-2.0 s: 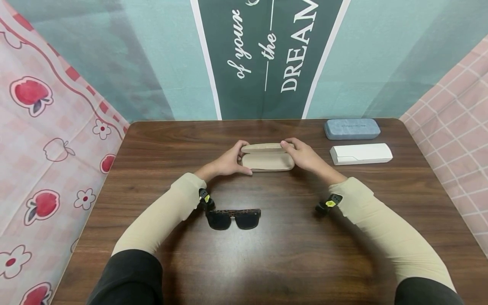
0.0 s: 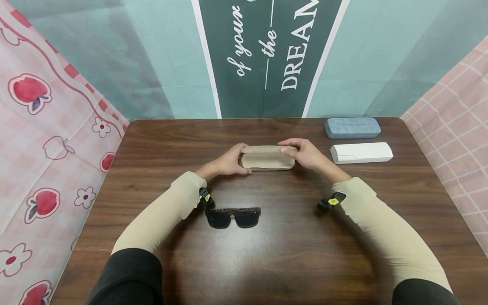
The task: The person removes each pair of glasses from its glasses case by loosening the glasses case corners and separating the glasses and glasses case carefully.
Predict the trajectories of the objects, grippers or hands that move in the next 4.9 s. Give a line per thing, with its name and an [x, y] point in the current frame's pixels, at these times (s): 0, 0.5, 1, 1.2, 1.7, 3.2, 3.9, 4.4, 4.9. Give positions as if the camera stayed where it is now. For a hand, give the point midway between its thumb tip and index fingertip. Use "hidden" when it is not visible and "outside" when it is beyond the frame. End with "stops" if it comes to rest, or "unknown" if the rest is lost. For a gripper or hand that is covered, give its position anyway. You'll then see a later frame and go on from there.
right hand: [285, 147] [285, 148] [285, 148] [285, 149] [285, 151] [286, 164] stops

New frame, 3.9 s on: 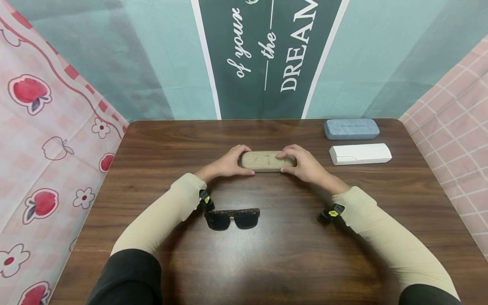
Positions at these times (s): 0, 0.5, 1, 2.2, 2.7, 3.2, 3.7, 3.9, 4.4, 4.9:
beige glasses case: [268, 161] [267, 161] [266, 160] [253, 148] [241, 140] [234, 136] [224, 131] [220, 131] [210, 129] [209, 133]
left hand: [258, 164] [258, 162] [256, 162] [243, 148] [230, 140] [221, 136] [212, 131] [208, 131] [200, 129] [197, 133]
right hand: [285, 165] [286, 165] [285, 163] [273, 147] [260, 139] [251, 134] [241, 129] [237, 128] [228, 127] [225, 131]

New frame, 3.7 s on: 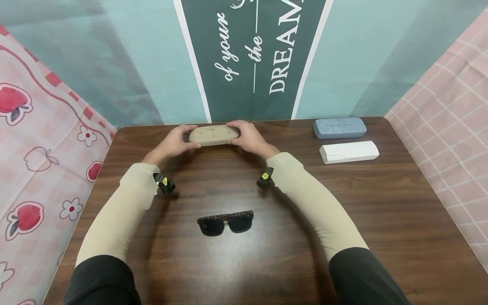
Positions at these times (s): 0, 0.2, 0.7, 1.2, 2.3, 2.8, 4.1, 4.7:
beige glasses case: [213, 135] [209, 135] [199, 133] [198, 137] stops
left hand: [202, 135] [198, 134] [190, 133] [187, 137] [189, 136] [187, 118] [211, 125] [232, 127]
right hand: [231, 132] [227, 131] [218, 130] [215, 134] [215, 132] [217, 122] [239, 131] unknown

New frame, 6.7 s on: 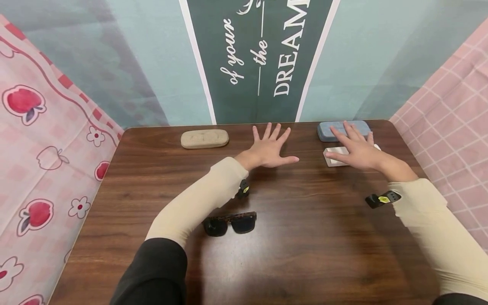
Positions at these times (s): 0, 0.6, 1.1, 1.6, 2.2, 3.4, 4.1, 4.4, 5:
white glasses case: [352, 156] [352, 156] [352, 156] [352, 156] [351, 155] [344, 160] [330, 159] [323, 159] [310, 159]
left hand: [300, 143] [310, 143] [328, 149] [335, 155] [339, 159] [328, 162] [314, 160] [307, 159] [294, 157]
right hand: [336, 139] [356, 138] [368, 139] [374, 142] [371, 151] [368, 160] [354, 159] [347, 159] [334, 157]

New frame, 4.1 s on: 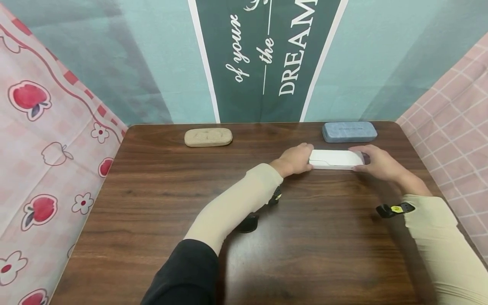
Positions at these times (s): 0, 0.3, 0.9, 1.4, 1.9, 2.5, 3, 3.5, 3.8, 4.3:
white glasses case: [336, 159] [329, 159] [316, 159] [302, 157] [288, 156] [275, 158] [266, 159] stops
left hand: [318, 160] [312, 159] [298, 157] [285, 156] [270, 156] [258, 157] [249, 160] stops
right hand: [359, 160] [353, 159] [339, 158] [326, 156] [312, 155] [298, 156] [288, 158] stops

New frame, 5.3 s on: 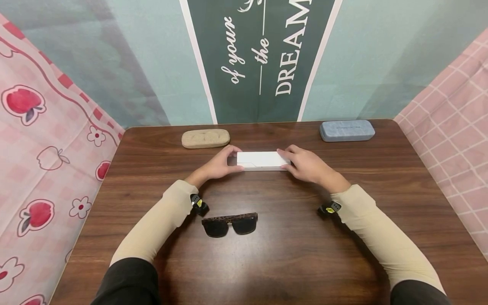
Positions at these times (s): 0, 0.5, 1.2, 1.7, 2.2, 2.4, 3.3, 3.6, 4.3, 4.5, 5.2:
right hand: [285, 159] [286, 154] [285, 149] [285, 145] [285, 140] [284, 140] [283, 137] [283, 137] [275, 138] [271, 144] [267, 155]

